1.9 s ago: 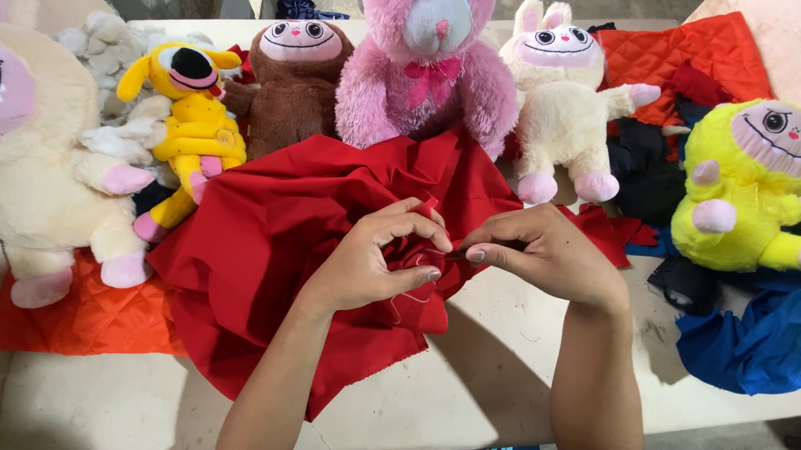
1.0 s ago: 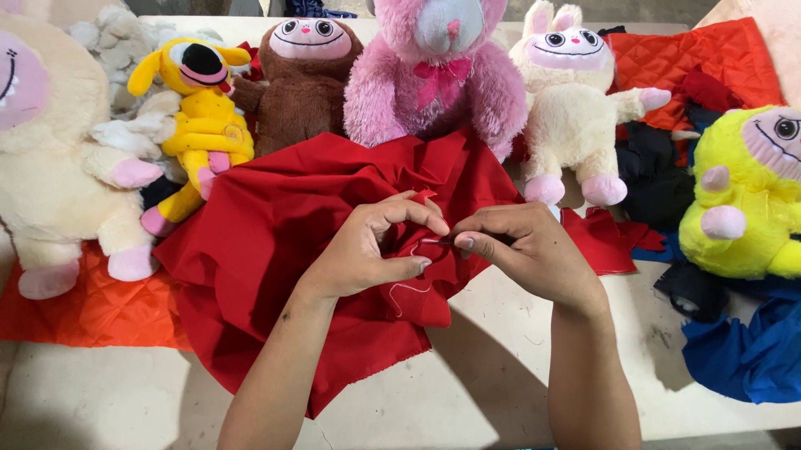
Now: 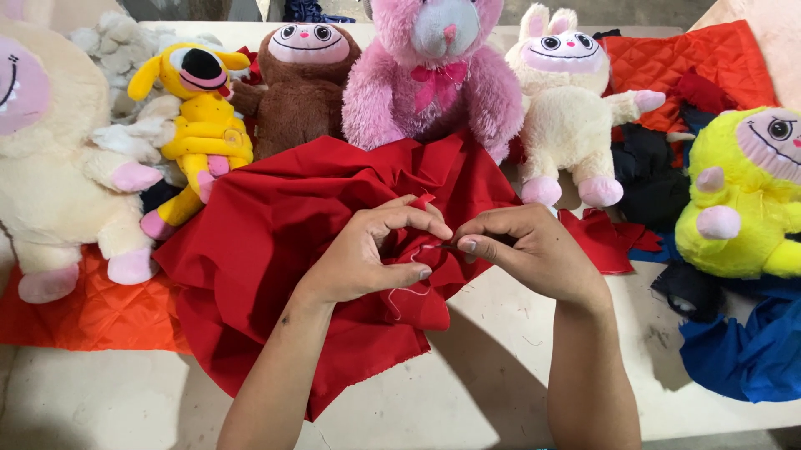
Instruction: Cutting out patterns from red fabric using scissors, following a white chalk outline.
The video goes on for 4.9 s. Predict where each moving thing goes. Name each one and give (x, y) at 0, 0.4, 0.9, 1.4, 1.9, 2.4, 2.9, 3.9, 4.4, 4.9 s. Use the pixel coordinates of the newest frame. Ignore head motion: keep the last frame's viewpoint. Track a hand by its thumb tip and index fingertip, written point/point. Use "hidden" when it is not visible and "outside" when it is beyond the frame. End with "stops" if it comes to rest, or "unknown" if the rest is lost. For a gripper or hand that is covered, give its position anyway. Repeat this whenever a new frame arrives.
small black and green scissors: (456, 247) (454, 247) (453, 248) (454, 249) (477, 240) (514, 254) (477, 245) (549, 223) (532, 217) (527, 201)
left hand: (433, 273)/(447, 237) (436, 275)/(451, 237) (437, 281)/(455, 239) (439, 283)/(456, 238) (421, 257)/(441, 214) (422, 272)/(426, 188) (426, 284)/(433, 169) (433, 265)/(467, 338) (388, 188)/(430, 185) (414, 251)/(409, 225)
right hand: (461, 243)/(451, 251) (460, 245)/(450, 252) (461, 248)/(453, 254) (461, 248)/(455, 257) (444, 275)/(435, 221) (472, 272)/(468, 274) (443, 255)/(437, 234) (516, 236)/(511, 242) (499, 230)/(488, 240) (496, 190)/(502, 219)

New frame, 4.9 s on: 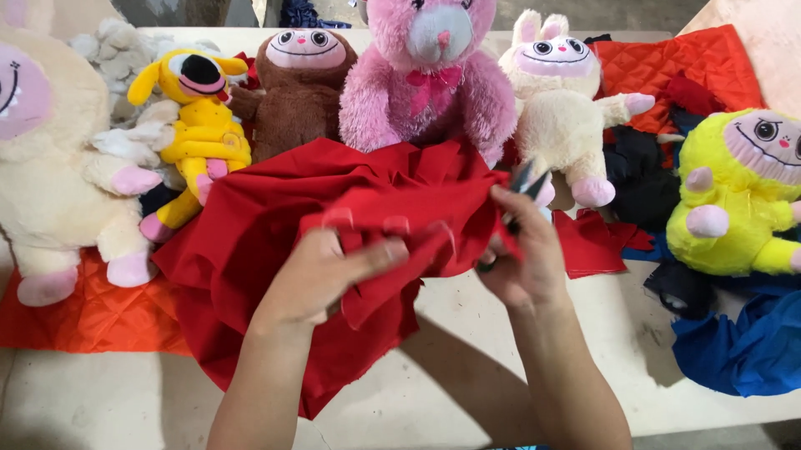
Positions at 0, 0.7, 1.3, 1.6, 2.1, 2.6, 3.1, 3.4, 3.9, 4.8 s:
large red fabric with chalk outline: (330, 252) (362, 254) (352, 254) (360, 243) (346, 242) (332, 250) (334, 247) (332, 247) stops
small black and green scissors: (517, 202) (594, 210) (569, 178) (574, 177) (573, 181) (582, 185) (465, 237) (478, 216) (458, 213) (451, 216)
left hand: (407, 252)/(402, 227) (368, 154)/(384, 150) (391, 210)/(299, 202) (301, 179)/(271, 150) (367, 170)/(329, 116) (410, 200)/(437, 184) (429, 208)/(403, 202) (434, 211)/(413, 213) (421, 203)/(395, 225) (415, 199)/(387, 223)
right hand: (487, 192)/(493, 220) (543, 203)/(562, 194) (542, 169)/(552, 179) (546, 159)/(561, 166) (548, 170)/(560, 183) (548, 186)/(566, 188) (469, 253)/(482, 269) (468, 223)/(479, 256) (471, 194)/(444, 227) (469, 195)/(427, 224)

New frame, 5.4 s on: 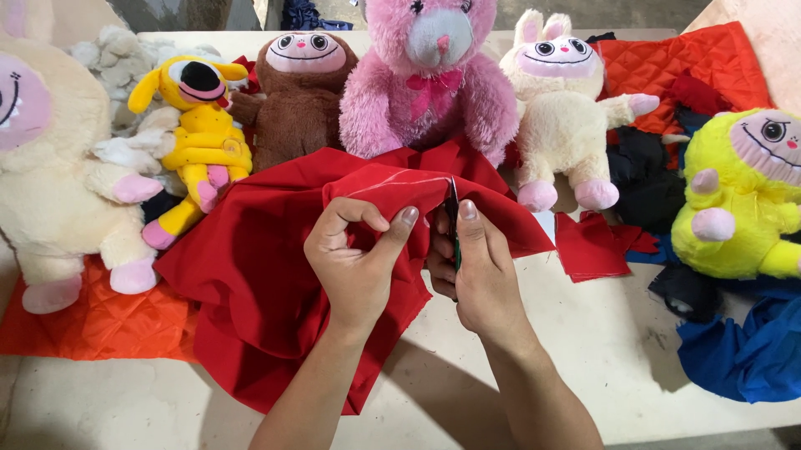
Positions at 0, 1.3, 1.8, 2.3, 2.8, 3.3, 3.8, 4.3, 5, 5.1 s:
small black and green scissors: (453, 222) (435, 224) (435, 219) (432, 220) (432, 221) (430, 224) (439, 241) stops
left hand: (415, 208)/(384, 229) (390, 203)/(399, 204) (420, 210)/(396, 189) (414, 204)/(390, 180) (416, 206)/(391, 178) (407, 210)/(386, 181) (419, 241)/(411, 200) stops
right hand: (472, 200)/(433, 231) (451, 205)/(429, 257) (451, 203)/(428, 249) (451, 207)/(414, 238) (449, 207)/(414, 235) (445, 206)/(422, 248) (454, 220)/(454, 274) (449, 217)/(450, 267) stops

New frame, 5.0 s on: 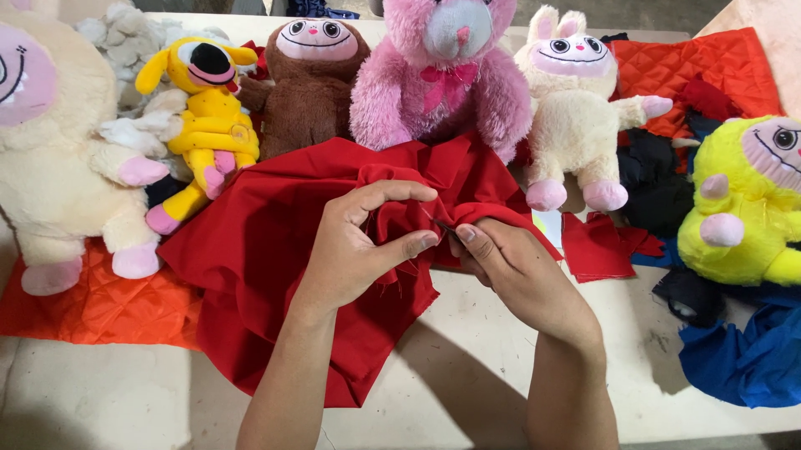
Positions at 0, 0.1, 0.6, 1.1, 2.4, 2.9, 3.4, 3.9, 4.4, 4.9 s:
left hand: (440, 238)/(434, 191) (438, 236)/(432, 189) (446, 240)/(440, 192) (452, 241)/(446, 194) (453, 244)/(435, 169) (456, 250)/(439, 169) (459, 259)/(445, 174) (471, 263)/(457, 179) (471, 271)/(458, 186) (472, 281)/(464, 190)

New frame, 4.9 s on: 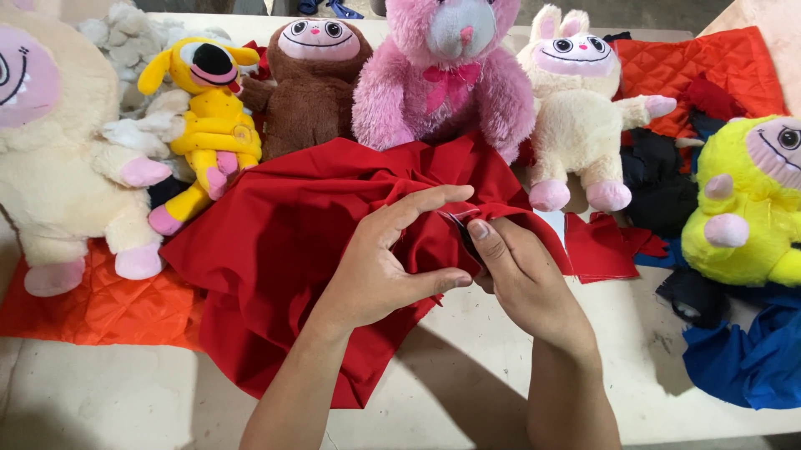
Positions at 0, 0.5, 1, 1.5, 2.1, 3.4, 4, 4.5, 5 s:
large red fabric with chalk outline: (335, 249) (337, 248) (329, 247) (329, 252) (335, 260) (341, 259) stops
small black and green scissors: (467, 239) (466, 243) (466, 239) (530, 304) (496, 229) (514, 217) (530, 258) (527, 272) (493, 264)
left hand: (477, 282)/(470, 191) (478, 286)/(475, 192) (476, 295)/(475, 202) (410, 206)/(432, 182) (456, 290)/(473, 217) (457, 237)/(451, 228) (439, 266)/(468, 250) (447, 262)/(466, 259) (432, 233)/(424, 195)
right hand: (480, 221)/(465, 265) (478, 224)/(470, 269) (480, 222)/(477, 275) (512, 338)/(504, 316) (461, 248)/(454, 231) (467, 242)/(470, 219) (515, 263)/(490, 243) (512, 281)/(502, 284) (518, 265)/(495, 279)

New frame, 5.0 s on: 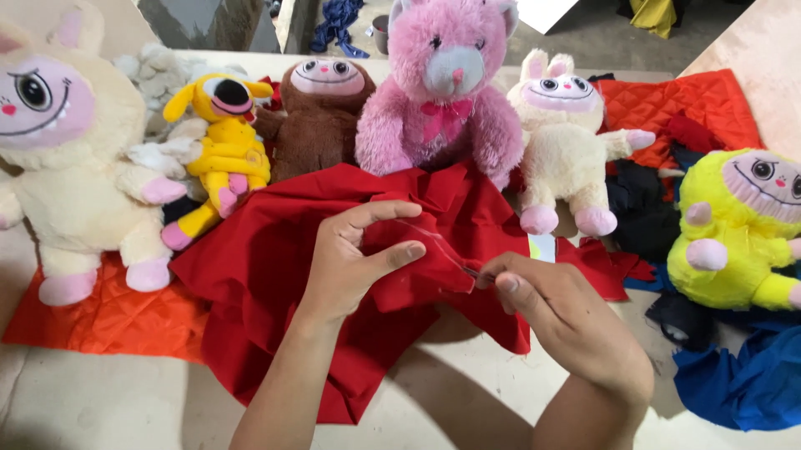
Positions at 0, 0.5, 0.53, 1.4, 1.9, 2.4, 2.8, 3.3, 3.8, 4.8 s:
small black and green scissors: (481, 275) (470, 262) (469, 260) (463, 247) (460, 250) (458, 253) (464, 255) stops
left hand: (424, 244)/(418, 210) (454, 275)/(452, 229) (455, 274)/(452, 226) (446, 263)/(441, 208) (449, 272)/(444, 215) (447, 271)/(441, 212) (448, 269)/(441, 209) (450, 271)/(445, 210) (453, 274)/(450, 215) (444, 270)/(439, 208)
right hand: (502, 274)/(483, 289) (480, 252)/(505, 290) (478, 251)/(502, 289) (465, 247)/(474, 280) (462, 248)/(474, 282) (480, 244)/(470, 288) (478, 246)/(481, 285) (475, 243)/(479, 283) (477, 244)/(471, 280) (475, 241)/(487, 286)

